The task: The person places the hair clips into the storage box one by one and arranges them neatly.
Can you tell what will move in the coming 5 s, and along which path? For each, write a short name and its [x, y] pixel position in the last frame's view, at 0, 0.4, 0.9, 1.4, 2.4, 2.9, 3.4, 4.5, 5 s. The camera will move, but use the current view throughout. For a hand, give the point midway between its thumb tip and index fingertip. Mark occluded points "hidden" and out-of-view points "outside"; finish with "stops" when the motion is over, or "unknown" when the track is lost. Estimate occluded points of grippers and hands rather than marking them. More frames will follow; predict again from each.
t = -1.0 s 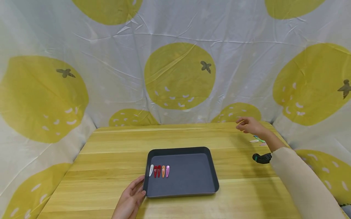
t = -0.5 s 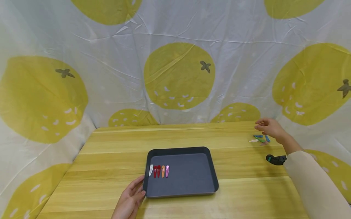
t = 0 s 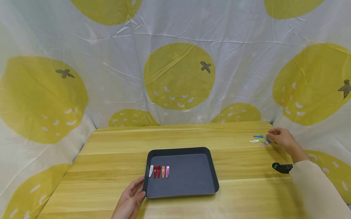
blue hair clip: [268, 139] [268, 138] [267, 138] [265, 136] [263, 133] [254, 132] [242, 130] [223, 138] [210, 137]
right hand: [265, 134] [268, 139] [268, 141] unknown

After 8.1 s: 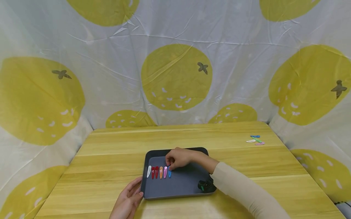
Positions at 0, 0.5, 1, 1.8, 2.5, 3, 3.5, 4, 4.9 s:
right hand: [166, 169] [169, 165] [180, 153] [204, 136] [225, 128] [240, 128] [257, 136] [259, 144] [259, 143]

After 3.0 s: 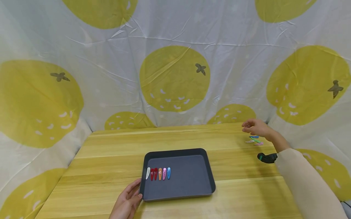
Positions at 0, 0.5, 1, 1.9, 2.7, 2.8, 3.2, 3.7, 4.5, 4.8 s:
light pink hair clip: [258, 144] [258, 144] [259, 144] [259, 142] [244, 137] [241, 136] [232, 135] [222, 134] [207, 139] [202, 142]
right hand: [239, 129] [256, 137] [258, 144] [258, 143] [241, 137] [239, 136] [230, 135] [218, 136] [205, 140] [199, 144]

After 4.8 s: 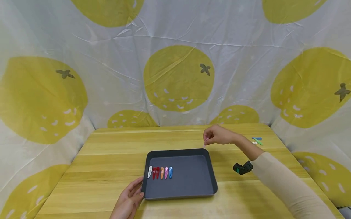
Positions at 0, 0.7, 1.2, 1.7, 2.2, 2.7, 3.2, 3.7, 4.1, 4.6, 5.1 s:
light pink hair clip: [205, 142] [188, 153] [178, 167] [176, 172] stops
right hand: [202, 144] [184, 153] [174, 166] [172, 172] [170, 171] [170, 171] [172, 168] [182, 159] [190, 154] [205, 145] [223, 136]

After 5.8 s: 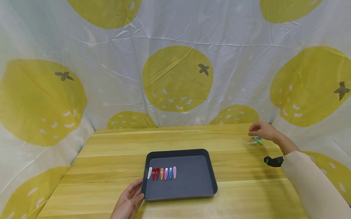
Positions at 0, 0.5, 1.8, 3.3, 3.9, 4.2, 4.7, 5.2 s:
green hair clip: [258, 141] [258, 141] [258, 143] [246, 133] [230, 133] [226, 133] [221, 135] [216, 137]
right hand: [245, 134] [254, 136] [258, 144] [242, 133] [226, 132] [222, 133] [216, 134] [212, 137]

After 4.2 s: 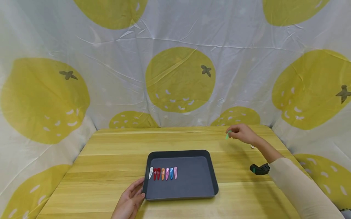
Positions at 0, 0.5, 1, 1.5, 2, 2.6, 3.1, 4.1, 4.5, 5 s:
green hair clip: [228, 134] [223, 136] [218, 138] [211, 140] [205, 144] [200, 146] [193, 148] [182, 170] [180, 171] [179, 172]
right hand: [224, 134] [218, 135] [214, 138] [208, 141] [202, 145] [196, 147] [189, 149] [177, 170] stops

